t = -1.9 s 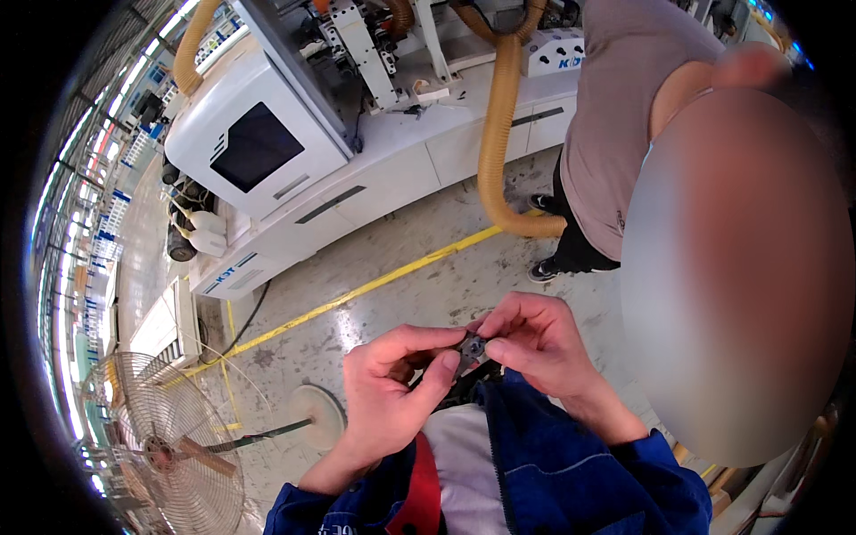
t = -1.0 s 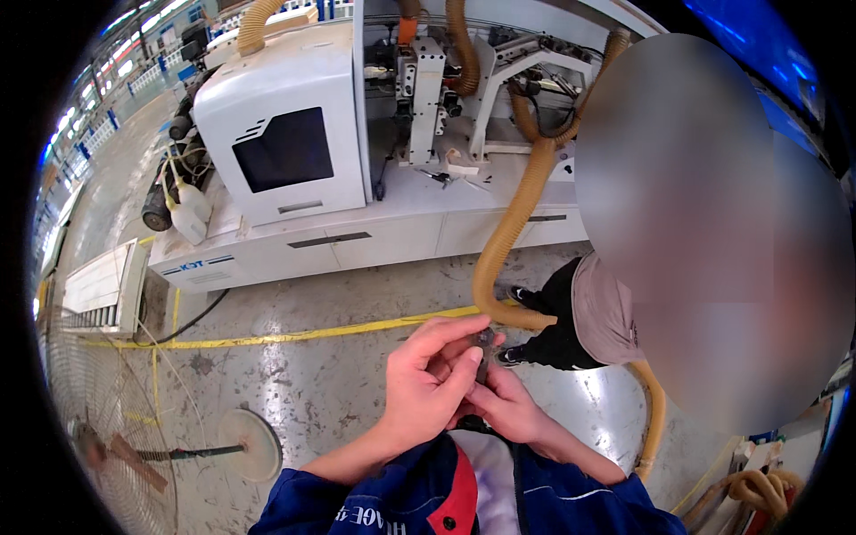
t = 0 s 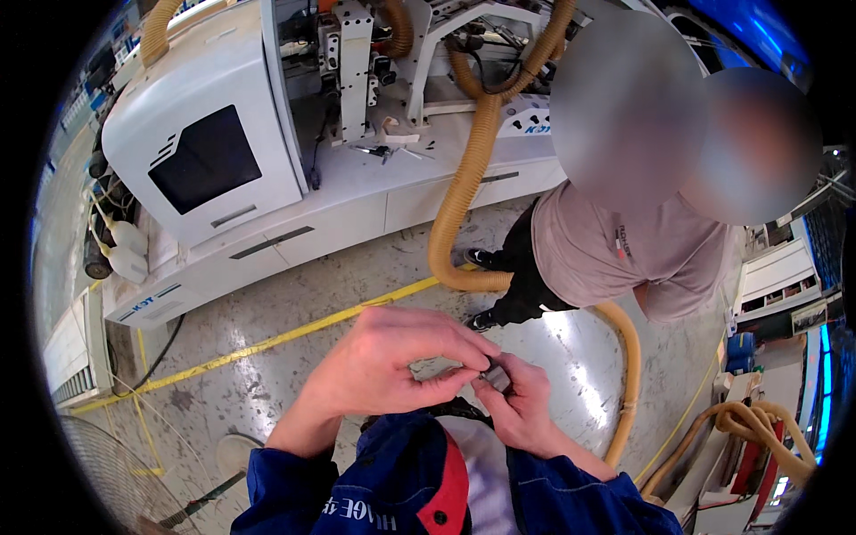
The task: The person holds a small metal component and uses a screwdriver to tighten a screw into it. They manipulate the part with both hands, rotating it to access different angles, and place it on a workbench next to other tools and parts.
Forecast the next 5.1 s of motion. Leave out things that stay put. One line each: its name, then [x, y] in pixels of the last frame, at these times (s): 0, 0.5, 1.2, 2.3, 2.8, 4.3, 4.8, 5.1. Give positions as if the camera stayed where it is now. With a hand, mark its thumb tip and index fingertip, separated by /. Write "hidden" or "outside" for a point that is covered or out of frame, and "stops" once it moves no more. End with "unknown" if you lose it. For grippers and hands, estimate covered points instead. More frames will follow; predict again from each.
flat dark metal blade holder with holes: [496, 379] [471, 399] [462, 409] [478, 423] [482, 433] [488, 440] [487, 442] [472, 415]
left hand: [468, 372]/[479, 362] [437, 402]/[440, 399] [435, 408]/[437, 398] [455, 409]/[457, 400] [452, 424]/[455, 405] [463, 435]/[461, 420] [460, 436]/[464, 423] [454, 399]/[452, 387]
right hand: [477, 384]/[475, 362] [458, 389]/[456, 367] [436, 413]/[435, 401] [457, 435]/[452, 431] [469, 454]/[440, 450] [473, 462]/[442, 460] [468, 462]/[440, 456] [456, 433]/[435, 425]

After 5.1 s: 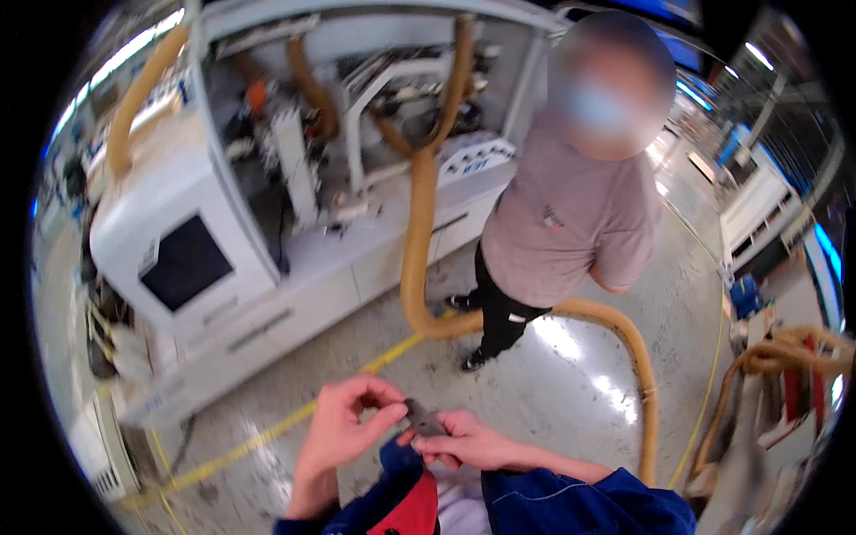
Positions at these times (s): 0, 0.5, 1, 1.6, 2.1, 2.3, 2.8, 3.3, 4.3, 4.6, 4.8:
flat dark metal blade holder with holes: [425, 423] [405, 418] [408, 426] [480, 407] [468, 396] [452, 380] [449, 391] [438, 392] [444, 382] [445, 391] [448, 395]
left hand: [400, 409]/[396, 400] [381, 401]/[382, 397] [384, 407]/[387, 403] [447, 377]/[449, 363] [473, 393]/[466, 375] [456, 377]/[455, 359] [446, 374]/[456, 374] [440, 377]/[440, 377] [452, 387]/[449, 370] [450, 381]/[455, 376] [449, 380]/[458, 382]
right hand: [418, 442]/[401, 441] [399, 438]/[383, 436] [396, 442]/[374, 436] [477, 392]/[440, 416] [473, 375]/[430, 413] [474, 386]/[432, 402] [466, 365]/[453, 345] [449, 373]/[437, 362] [456, 376]/[449, 359] stops

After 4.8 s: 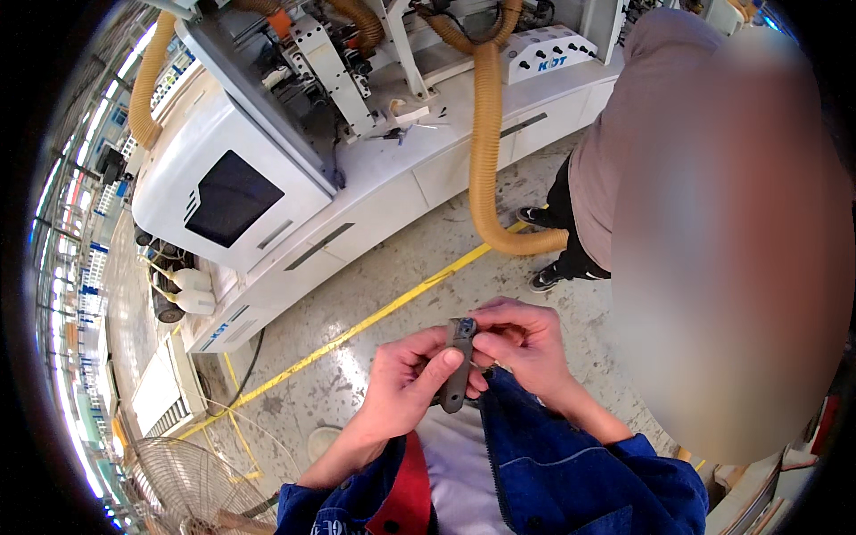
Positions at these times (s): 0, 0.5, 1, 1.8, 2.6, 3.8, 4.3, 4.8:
flat dark metal blade holder with holes: [457, 365] [457, 382] [456, 393] [476, 400] [479, 379] [473, 389] [477, 388] [479, 393]
left hand: [458, 350]/[476, 348] [453, 352]/[484, 362] [447, 350]/[479, 388] [471, 375]/[497, 363] [478, 368]/[494, 337] [469, 360]/[493, 347] [472, 362]/[497, 349] [472, 370]/[496, 348]
right hand: [477, 340]/[469, 316] [481, 347]/[469, 315] [485, 352]/[477, 326] [501, 365]/[488, 337] [494, 356]/[495, 331] [502, 355]/[494, 322] [500, 365]/[490, 328] [500, 375]/[495, 335]

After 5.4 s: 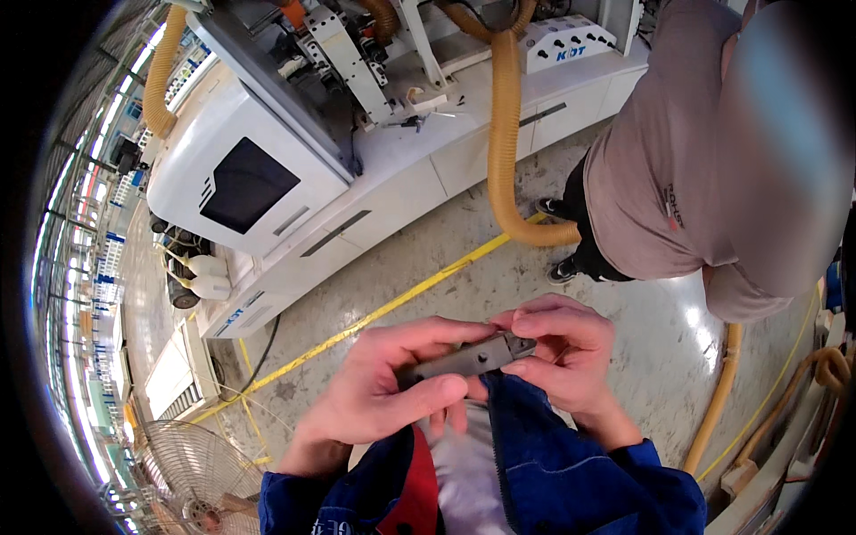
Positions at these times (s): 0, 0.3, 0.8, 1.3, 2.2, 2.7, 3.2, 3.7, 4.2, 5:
flat dark metal blade holder with holes: [465, 361] [416, 319] [356, 263] [369, 246] [379, 230] [369, 246] [388, 257] [409, 254] [396, 259] [409, 252]
left hand: [461, 368]/[479, 326] [403, 320]/[390, 285] [318, 297]/[352, 191] [322, 279]/[370, 173] [343, 259]/[378, 161] [309, 270]/[376, 172] [352, 334]/[371, 233] [382, 298]/[394, 215] [366, 270]/[403, 207] [391, 251]/[413, 208]
right hand: [502, 369]/[507, 326] [470, 359]/[492, 328] [403, 356]/[452, 325] [420, 365]/[469, 316] [426, 366]/[476, 301] [436, 385]/[471, 318] [443, 351]/[456, 317] [424, 349]/[447, 300] [431, 338]/[443, 303] [435, 330]/[451, 289]

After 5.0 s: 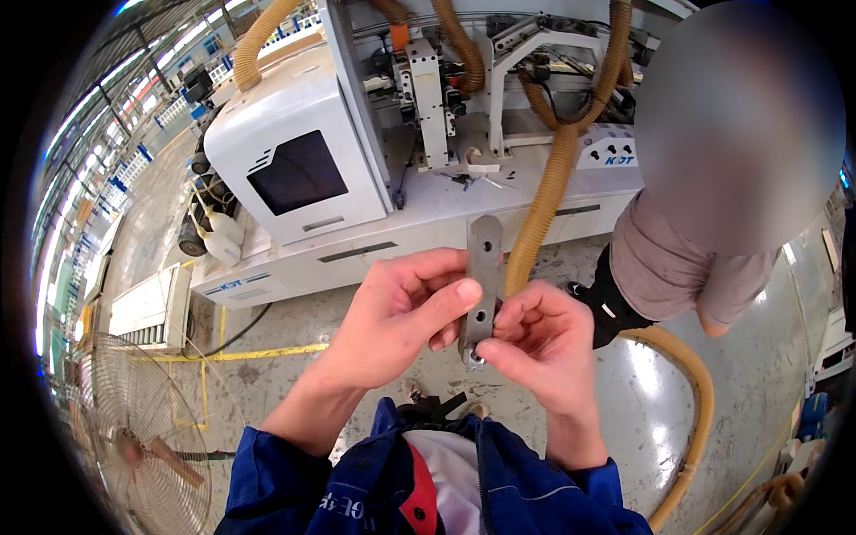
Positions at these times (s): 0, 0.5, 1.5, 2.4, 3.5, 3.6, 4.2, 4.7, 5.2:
flat dark metal blade holder with holes: [481, 289] [417, 330] [444, 201] [457, 154] [483, 178] [484, 178] [478, 174] [471, 179] [466, 188]
left hand: [475, 284]/[489, 260] [412, 330]/[415, 319] [440, 198]/[442, 202] [462, 153]/[463, 160] [488, 174]/[491, 184] [488, 174]/[491, 184] [486, 171]/[492, 179] [477, 178]/[482, 182] [469, 188]/[471, 192]
right hand: [480, 349]/[501, 324] [432, 362]/[435, 348] [454, 204]/[451, 200] [484, 255]/[482, 259] [478, 195]/[479, 197] [476, 197]/[477, 200] [457, 185]/[459, 188] [472, 195]/[469, 197] [478, 205]/[480, 206]

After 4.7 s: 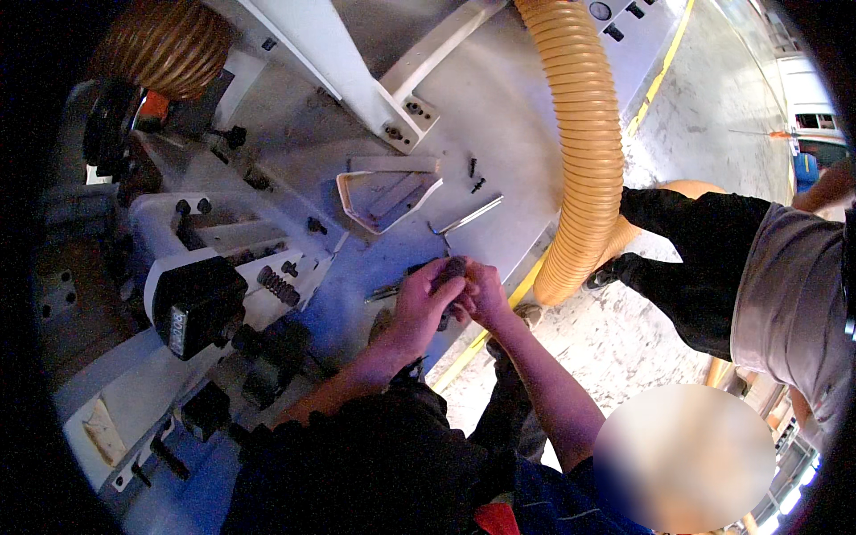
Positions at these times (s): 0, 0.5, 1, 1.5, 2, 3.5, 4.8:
flat dark metal blade holder with holes: [447, 288] [425, 267] [447, 271] [454, 270] [490, 273] [526, 274] [407, 255]
thin silver hex key: [447, 249] [452, 265] [481, 278] [495, 278] [548, 273] [573, 274] [451, 230]
left hand: [459, 280]/[466, 266] [434, 269]/[438, 263] [455, 264]/[458, 242] [468, 273]/[469, 238] [504, 273]/[508, 234] [532, 298]/[540, 236] [403, 241]/[408, 227]
right hand: [451, 276]/[444, 275] [467, 271]/[468, 265] [483, 279]/[479, 270] [505, 283]/[502, 277] [544, 276]/[546, 260] [568, 285]/[544, 278] [467, 242]/[460, 235]

